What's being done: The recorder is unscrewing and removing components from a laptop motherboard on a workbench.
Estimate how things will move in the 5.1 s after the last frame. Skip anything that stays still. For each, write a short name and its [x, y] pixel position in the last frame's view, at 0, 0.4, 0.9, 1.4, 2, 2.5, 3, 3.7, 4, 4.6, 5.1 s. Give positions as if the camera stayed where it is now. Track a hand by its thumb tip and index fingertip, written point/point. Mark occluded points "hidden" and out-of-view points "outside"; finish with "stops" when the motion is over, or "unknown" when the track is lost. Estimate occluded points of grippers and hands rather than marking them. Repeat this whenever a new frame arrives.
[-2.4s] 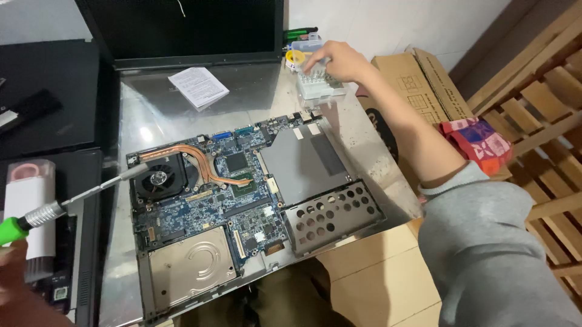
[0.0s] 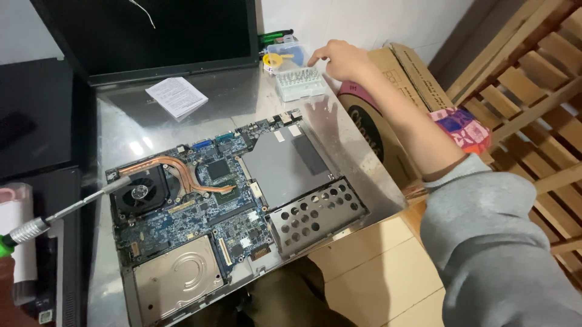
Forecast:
green-handled screwdriver: hidden hidden hidden [43, 218] [46, 217] [70, 221] [65, 224] [64, 221] [66, 226] [68, 220] [70, 222]
right hand: [342, 67]/[311, 67] [337, 71]/[309, 65] [340, 72]/[312, 72] [333, 71]/[306, 73] [326, 68]/[301, 60] [322, 76]/[297, 69] [320, 75]/[296, 69] [313, 67]/[286, 62] [297, 68]/[294, 69] [299, 67]/[304, 68] [317, 67]/[295, 78]

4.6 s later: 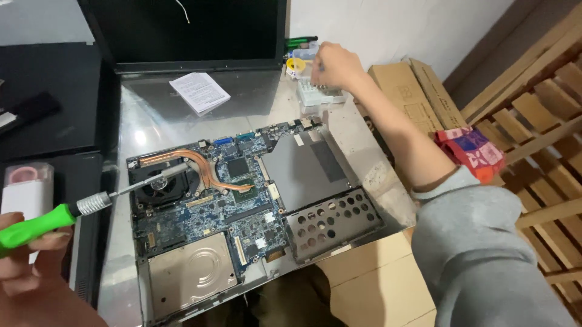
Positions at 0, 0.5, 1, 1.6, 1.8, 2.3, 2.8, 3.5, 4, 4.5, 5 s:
green-handled screwdriver: [85, 206] [81, 209] [74, 209] [67, 208] [95, 198] [220, 171] [223, 169] [224, 167] [248, 185] [230, 198] [175, 201]
small metal screwdriver bit: hidden hidden hidden hidden hidden [313, 149] [319, 147] [312, 149] [272, 203] [254, 224] [228, 231]
left hand: [12, 252]/[14, 226] [38, 233]/[29, 215] [10, 223]/[35, 209] [5, 257]/[16, 254] outside/[11, 225] [150, 183]/[164, 176] [141, 188]/[154, 179] [163, 180]/[183, 176] [213, 168]/[230, 163] [193, 170]/[218, 167] [157, 204]/[195, 211]
right hand: [318, 74]/[323, 75] [337, 76]/[314, 84] [338, 71]/[312, 75] [314, 77]/[319, 78] [313, 62]/[319, 66] [330, 139]/[328, 144] [336, 140]/[334, 141] [317, 151]/[326, 146] [271, 211]/[278, 196] [259, 234]/[264, 222] [215, 238]/[200, 225]

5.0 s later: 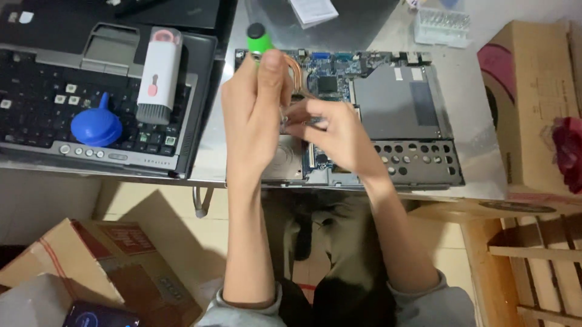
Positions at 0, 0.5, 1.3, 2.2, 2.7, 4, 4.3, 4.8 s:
green-handled screwdriver: [272, 80] [276, 84] [295, 87] [302, 97] [269, 62] [180, 68] stops
small metal screwdriver bit: [313, 117] [289, 124] hidden hidden [330, 93] hidden hidden hidden
left hand: [269, 57]/[288, 92] [267, 59]/[293, 95] [297, 66]/[305, 103] [316, 71]/[302, 58] [227, 37]/[238, 30] [146, 76]/[163, 58] [146, 78]/[158, 57] [151, 75]/[168, 58]
right hand: [291, 134]/[281, 118] [298, 130]/[292, 124] [300, 135]/[295, 126] [304, 130]/[294, 125] [339, 95]/[328, 86] outside/[438, 1] [425, 10]/[428, 7] [465, 7]/[446, 2]

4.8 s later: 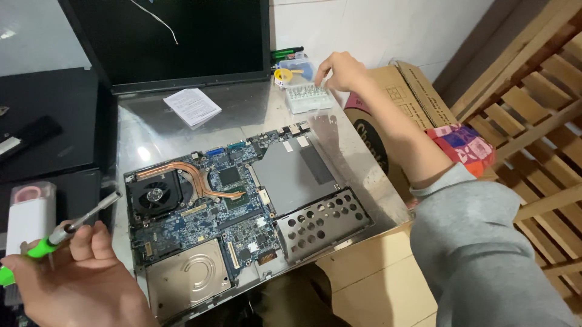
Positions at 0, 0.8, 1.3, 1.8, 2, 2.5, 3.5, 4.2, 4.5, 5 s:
left hand: [7, 267]/[39, 227] [15, 266]/[40, 232] [19, 262]/[45, 230] [17, 263]/[44, 234] [19, 259]/[40, 231] [25, 257]/[39, 226] [24, 254]/[47, 225] [12, 267]/[38, 235] stops
right hand: [333, 87]/[318, 86] [347, 84]/[318, 88] [353, 87]/[326, 91] [353, 88]/[328, 93] [351, 89]/[325, 94] [333, 100]/[331, 94] [335, 92]/[336, 89] [314, 86]/[315, 89] [308, 80]/[313, 92] [317, 84]/[316, 91]

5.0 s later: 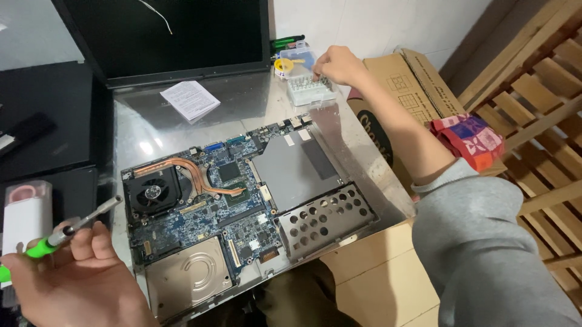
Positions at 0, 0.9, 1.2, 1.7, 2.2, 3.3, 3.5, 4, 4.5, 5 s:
green-handled screwdriver: [57, 237] [54, 240] [54, 239] [55, 236] [58, 234] [175, 188] [178, 189] [176, 192] [153, 193] [189, 199]
small metal screwdriver bit: hidden hidden hidden hidden hidden [256, 165] [259, 168] [278, 167] [240, 170] [219, 204]
left hand: [4, 267]/[34, 228] [3, 270]/[26, 227] [3, 269]/[26, 228] [4, 265]/[32, 227] [6, 263]/[31, 225] [137, 195]/[152, 184] [140, 194]/[159, 184] [137, 199]/[142, 188] [112, 200]/[132, 183] [156, 186]/[177, 185]
right hand: [318, 72]/[317, 79] [296, 58]/[301, 82] [294, 62]/[300, 81] [305, 80]/[306, 76] [308, 84]/[306, 78] [265, 162]/[261, 162] [269, 165]/[265, 164] [275, 171]/[272, 166] [245, 174]/[248, 164] [209, 222]/[226, 188]

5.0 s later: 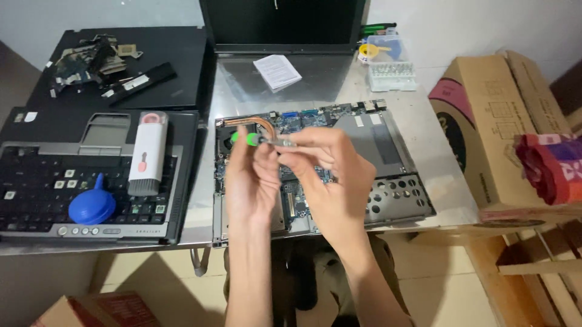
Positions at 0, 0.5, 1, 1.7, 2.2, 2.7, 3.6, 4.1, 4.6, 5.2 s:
green-handled screwdriver: [264, 141] [270, 146] [223, 145] [137, 162] [155, 157] [159, 154] [177, 151] stops
small metal screwdriver bit: [289, 144] [276, 157] [296, 155] [439, 50] hidden hidden hidden hidden hidden hidden
left hand: [238, 130]/[255, 132] [254, 130]/[269, 133] [191, 136]/[198, 129] [114, 175]/[129, 161] [129, 166]/[146, 153] [132, 161]/[148, 146] [145, 152]/[162, 142] [148, 150]/[158, 136] [147, 151]/[160, 138] [146, 153]/[167, 142]
right hand: [279, 159]/[298, 130] [276, 164]/[283, 151] [296, 161]/[294, 152] [430, 55]/[426, 52] [395, 49]/[398, 52] [387, 56]/[388, 55] [380, 54]/[385, 50] [382, 51]/[390, 49] [383, 59]/[388, 57] [387, 53]/[390, 55]

